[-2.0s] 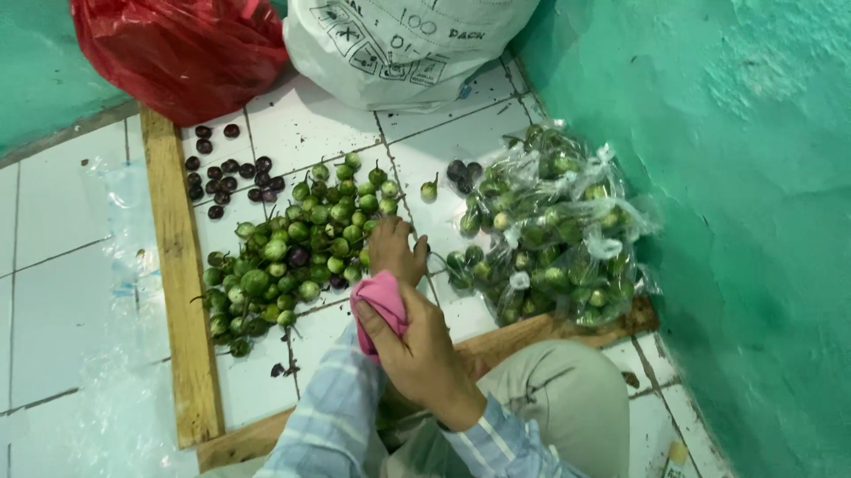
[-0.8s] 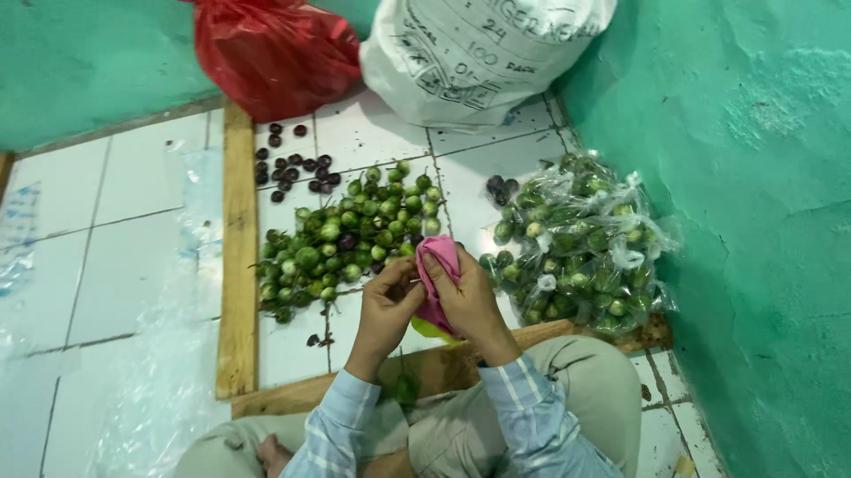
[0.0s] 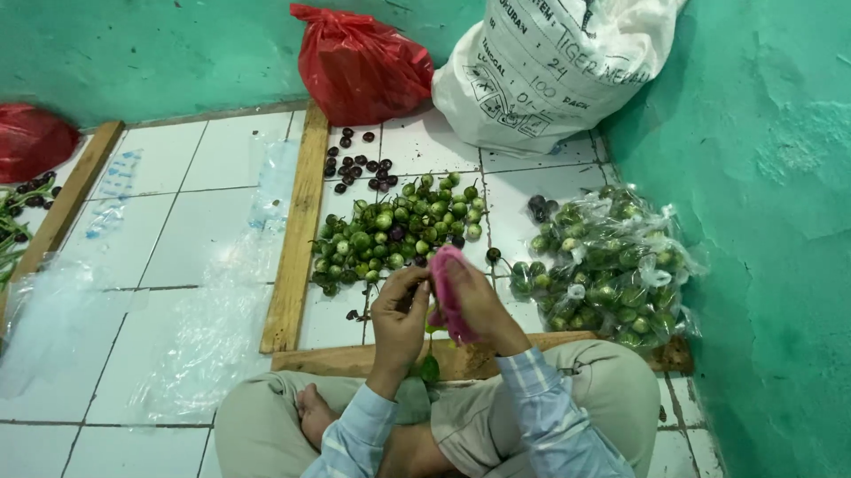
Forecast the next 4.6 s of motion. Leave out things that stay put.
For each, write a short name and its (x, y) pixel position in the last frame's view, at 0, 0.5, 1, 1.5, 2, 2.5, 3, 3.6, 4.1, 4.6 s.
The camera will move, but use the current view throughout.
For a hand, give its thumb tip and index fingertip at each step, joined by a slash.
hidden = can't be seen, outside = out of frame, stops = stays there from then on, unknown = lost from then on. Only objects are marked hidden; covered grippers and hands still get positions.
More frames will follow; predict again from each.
pink cloth: (448, 285) (456, 277) (450, 275) (435, 285) (424, 309) stops
small clear plastic bag: hidden hidden hidden hidden hidden hidden (251, 316) (245, 317) (299, 338) (352, 337)
round green eggplant: hidden hidden (414, 328) (407, 352) (400, 375) stops
left hand: (423, 282)/(428, 271) (427, 278)/(429, 270) (409, 309)/(409, 315) (418, 351)/(413, 347) (400, 348)/(394, 345) (289, 336)/(282, 337) (257, 336)/(239, 336) (236, 307)/(248, 316) (294, 329)/(302, 327) (333, 339)/(329, 336)
right hand: (441, 249)/(431, 291) (455, 252)/(445, 283) (435, 262)/(442, 283) (423, 303)/(446, 280) (430, 332)/(437, 315) (332, 344)/(334, 335) (257, 312)/(273, 298) (248, 321)/(243, 324) (297, 328)/(300, 330) (369, 325)/(369, 318)

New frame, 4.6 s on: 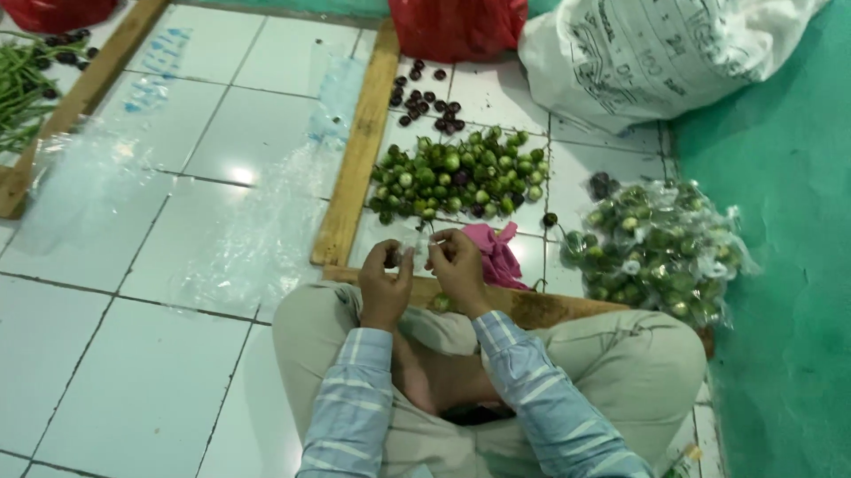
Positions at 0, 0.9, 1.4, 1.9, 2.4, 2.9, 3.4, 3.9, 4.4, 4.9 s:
small clear plastic bag: (418, 251) (423, 244) (416, 246) (417, 242) (431, 249) (431, 247) (429, 250) (431, 245) (430, 237) (422, 235)
oval green eggplant: hidden (475, 325) (450, 279) hidden hidden hidden hidden hidden hidden hidden
round green eggplant: (455, 294) (455, 294) (455, 294) (455, 294) (455, 294) (455, 294) (462, 272) (437, 246) hidden hidden
left hand: (405, 247)/(399, 244) (407, 233)/(412, 226) (405, 233)/(408, 224) (421, 238)/(428, 232) (424, 249)/(426, 237) (418, 237)/(422, 236) (415, 240)/(422, 236) (420, 239)/(428, 232) (406, 217)/(416, 214) (410, 221)/(417, 220)
right hand: (432, 245)/(432, 238) (473, 314)/(483, 306) (465, 274)/(466, 275) (428, 251)/(428, 245) (440, 240)/(438, 232) (450, 267)/(452, 259) (460, 285)/(464, 273) (433, 254)/(439, 248) (449, 242)/(451, 238) (443, 298)/(449, 295)

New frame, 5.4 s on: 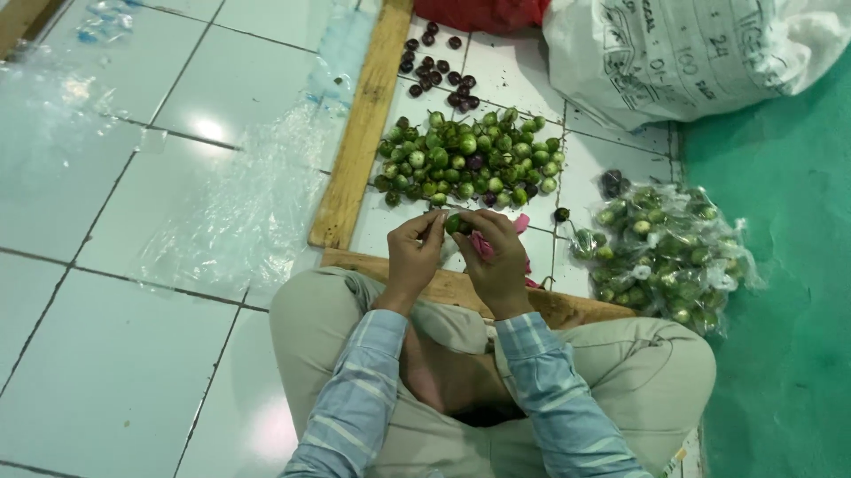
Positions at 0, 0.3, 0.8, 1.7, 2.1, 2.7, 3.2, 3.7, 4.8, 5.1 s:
small clear plastic bag: (449, 235) (448, 237) (450, 244) (482, 265) (495, 284) (495, 283) (514, 282) (526, 318) (498, 273) (493, 273)
left hand: (442, 216)/(450, 214) (442, 214)/(449, 211) (440, 218)/(448, 215) (475, 253)/(492, 254) (508, 299)/(506, 291) (506, 292)/(510, 288) (505, 271)/(516, 264) (521, 292)/(533, 294) (490, 268)/(494, 262) (483, 271)/(485, 269)
right hand: (457, 233)/(464, 213) (455, 227)/(457, 213) (461, 245)/(458, 225) (479, 262)/(488, 255) (502, 253)/(507, 260) (519, 292)/(496, 261) (519, 287)/(513, 301) (516, 291)/(521, 305) (505, 273)/(497, 252) (504, 273)/(505, 249)

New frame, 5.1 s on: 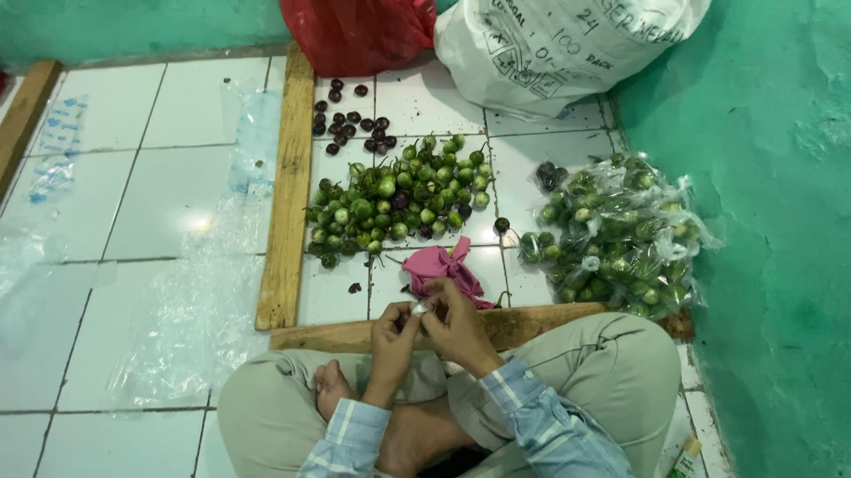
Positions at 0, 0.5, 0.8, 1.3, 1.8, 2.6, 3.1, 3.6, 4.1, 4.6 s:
pink cloth: (444, 270) (444, 270) (444, 270) (444, 270) (444, 270) (442, 266) (446, 315) (445, 295) (441, 294) (447, 299)
small clear plastic bag: (420, 316) (412, 328) (443, 296) (514, 273) (571, 263) (558, 269) stops
left hand: (418, 313)/(420, 310) (409, 304)/(410, 313) (441, 280)/(441, 289) (502, 265)/(499, 268) (588, 263)/(576, 243) (432, 273)/(432, 255) (443, 342)/(424, 321) (418, 296)/(397, 284) (424, 234)/(415, 219) (443, 233)/(443, 213)
right hand: (426, 315)/(423, 290) (427, 310)/(424, 298) (454, 297)/(456, 297) (526, 252)/(526, 255) (532, 242)/(531, 243) (460, 280)/(474, 293) (456, 284)/(471, 295) (414, 340)/(446, 289) (437, 311)/(438, 295) (422, 333)/(437, 299)

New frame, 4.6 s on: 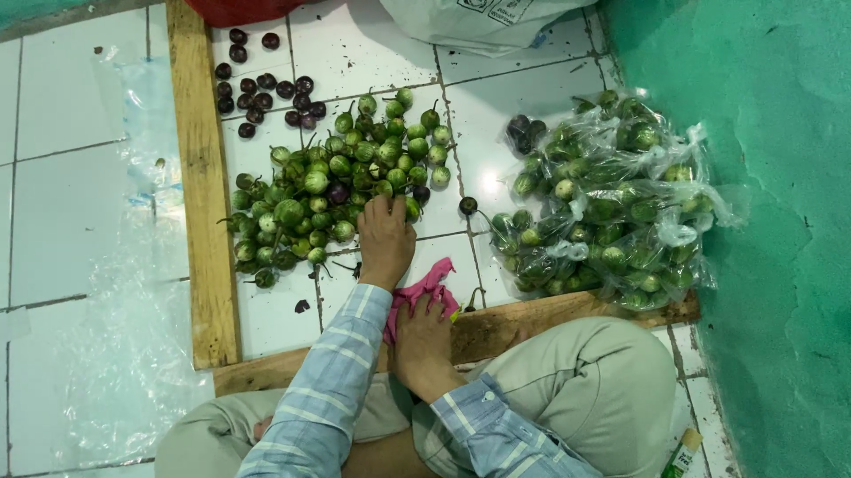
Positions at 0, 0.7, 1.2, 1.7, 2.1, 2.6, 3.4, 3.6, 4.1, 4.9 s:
pink cloth: (422, 295) (401, 284) (366, 332) (361, 322) (385, 307) (376, 325) (372, 352) (375, 323) (363, 318) (396, 325)
oval green eggplant: hidden (356, 253) hidden hidden hidden hidden (348, 326) (351, 337) (358, 339) (368, 343)
left hand: (404, 226)/(400, 204) (370, 262)/(353, 248) (367, 347)/(366, 337) (383, 353)/(358, 310) (384, 344)/(367, 310) (379, 325)/(377, 302) (353, 331)/(354, 306) (364, 334)/(361, 310) (375, 343)/(362, 320) (381, 348)/(371, 333)
right hand: (394, 348)/(407, 305) (397, 296)/(400, 292) (360, 327)/(377, 343) (367, 336)/(368, 348) (388, 303)/(393, 329) (374, 324)/(370, 309) (373, 324)/(359, 327) (361, 330)/(362, 329) (348, 361)/(348, 327) (383, 307)/(397, 324)

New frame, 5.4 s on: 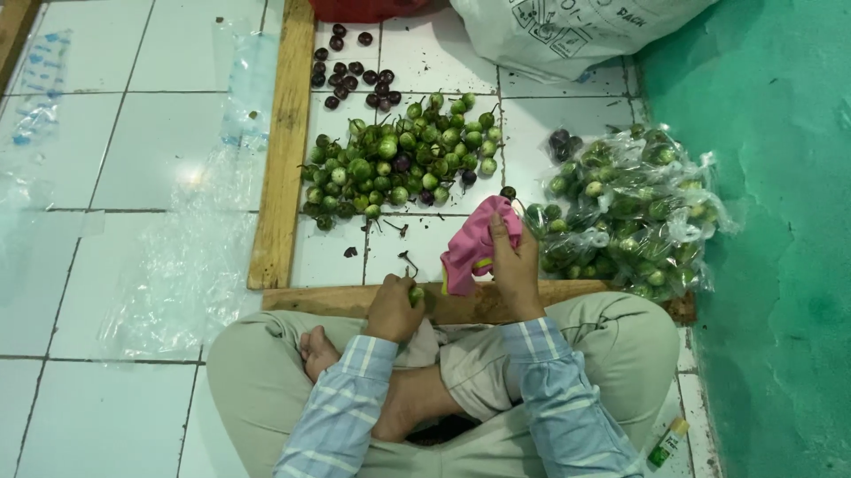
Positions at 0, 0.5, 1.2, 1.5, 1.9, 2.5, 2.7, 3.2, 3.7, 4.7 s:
pink cloth: (477, 242) (483, 235) (497, 228) (491, 217) (476, 214) (471, 209) (476, 195) (440, 245) (454, 257) (436, 253)
pale green round eggplant: (387, 147) (387, 147) (387, 147) (387, 147) (389, 144) (406, 148) (448, 185) (445, 218) (441, 255) hidden
left hand: (420, 299)/(413, 288) (429, 299)/(410, 285) (429, 224)/(418, 210) (409, 209)/(401, 196) (398, 173)/(391, 151) (413, 164)/(401, 140) (457, 205)/(432, 159) (450, 275)/(419, 212) (443, 265)/(426, 223) (436, 260)/(427, 238)
right hand: (493, 216)/(490, 239) (512, 213)/(504, 234) (529, 206)/(512, 218) (521, 200)/(506, 215) (503, 203)/(490, 215) (494, 195)/(474, 204) (470, 224)/(464, 214) (446, 233)/(447, 259) (472, 225)/(458, 264) (425, 244)/(425, 242)

